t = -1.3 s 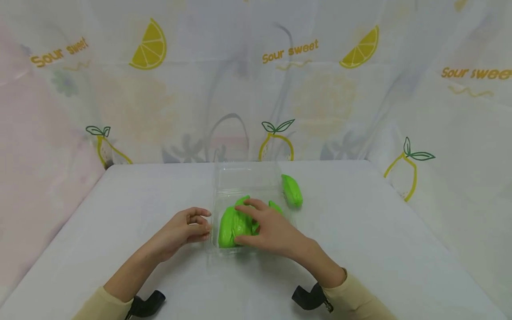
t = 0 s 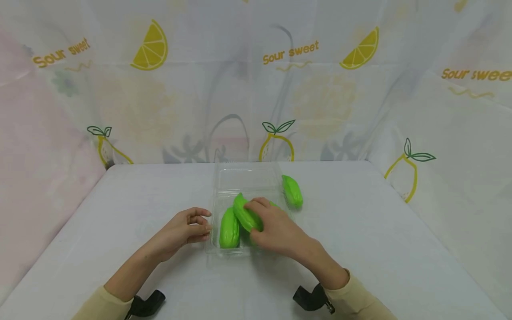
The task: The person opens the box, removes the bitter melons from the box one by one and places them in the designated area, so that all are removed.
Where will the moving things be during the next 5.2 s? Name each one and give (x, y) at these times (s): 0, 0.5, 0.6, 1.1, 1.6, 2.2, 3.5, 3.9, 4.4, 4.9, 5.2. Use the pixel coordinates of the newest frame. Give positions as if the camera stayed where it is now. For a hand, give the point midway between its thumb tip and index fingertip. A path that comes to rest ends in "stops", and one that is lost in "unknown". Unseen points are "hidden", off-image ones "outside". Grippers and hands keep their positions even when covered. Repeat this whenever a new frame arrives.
green bitter melon: (247, 215) (256, 203) (259, 197) (274, 184) (288, 179) (302, 178) (307, 189) stops
right hand: (244, 219) (254, 207) (257, 203) (274, 188) (289, 180) (302, 179) (307, 191) (307, 189) (306, 186) (296, 184) (285, 190)

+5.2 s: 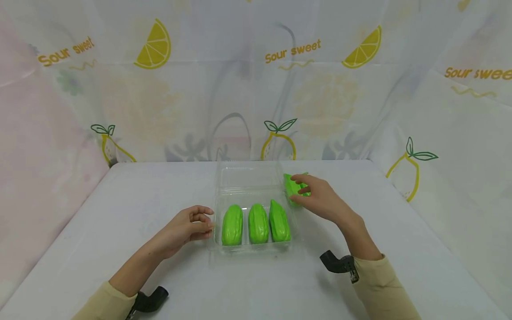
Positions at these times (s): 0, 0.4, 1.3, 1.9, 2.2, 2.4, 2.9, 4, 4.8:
green bitter melon: (279, 221) (279, 221) (277, 221) (276, 221) (274, 220) (272, 220) (273, 216) (294, 188) (314, 174)
right hand: (286, 188) (276, 198) (268, 220) (265, 226) (268, 225) (269, 222) (271, 218) (291, 190) (311, 177)

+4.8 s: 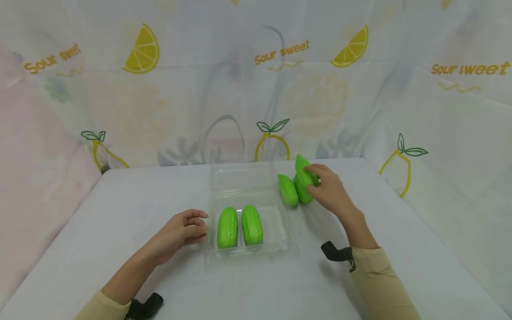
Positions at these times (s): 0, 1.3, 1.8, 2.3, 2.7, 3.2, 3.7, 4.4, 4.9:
green bitter melon: (306, 173) (316, 182) stops
right hand: (304, 176) (316, 186) (315, 187) (313, 183) (305, 179) (287, 183) (271, 193) (245, 221) (239, 227)

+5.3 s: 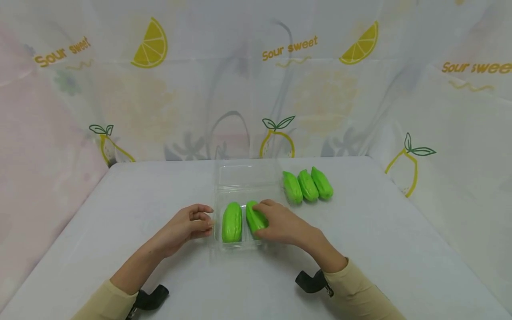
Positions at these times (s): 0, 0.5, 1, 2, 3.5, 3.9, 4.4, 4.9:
green bitter melon: (257, 220) (260, 217) (263, 213) (266, 204) (295, 177) (309, 171) (327, 167) (336, 174)
right hand: (249, 222) (256, 219) (259, 215) (265, 207) (295, 177) (307, 172) (326, 170) (337, 176)

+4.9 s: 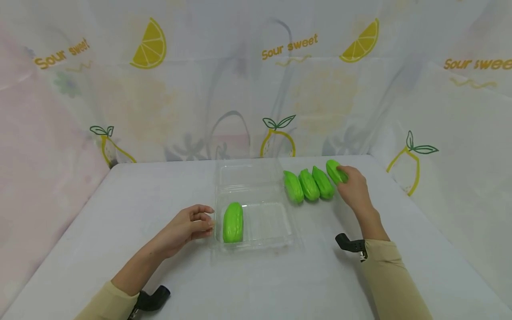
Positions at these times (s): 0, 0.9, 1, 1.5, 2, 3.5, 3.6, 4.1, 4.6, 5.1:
right hand: (338, 176) (336, 183) (336, 183) (337, 181) (320, 173) (249, 207) (245, 209) (229, 220) (220, 222) (219, 223)

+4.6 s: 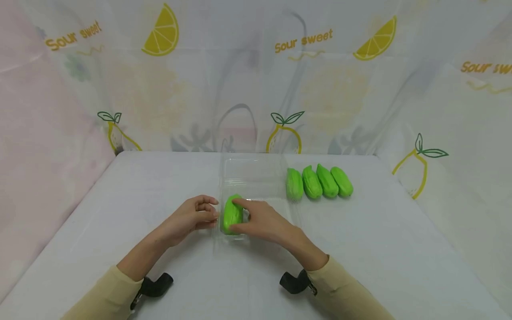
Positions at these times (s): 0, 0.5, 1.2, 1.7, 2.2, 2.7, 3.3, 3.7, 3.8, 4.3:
green bitter melon: (233, 215) (234, 214) (242, 211) (249, 205) (258, 199) (275, 183) (310, 169) (326, 166) (332, 165) (352, 167)
right hand: (225, 215) (225, 216) (237, 212) (247, 207) (257, 200) (276, 185) (311, 171) (330, 166) (335, 166) (354, 168)

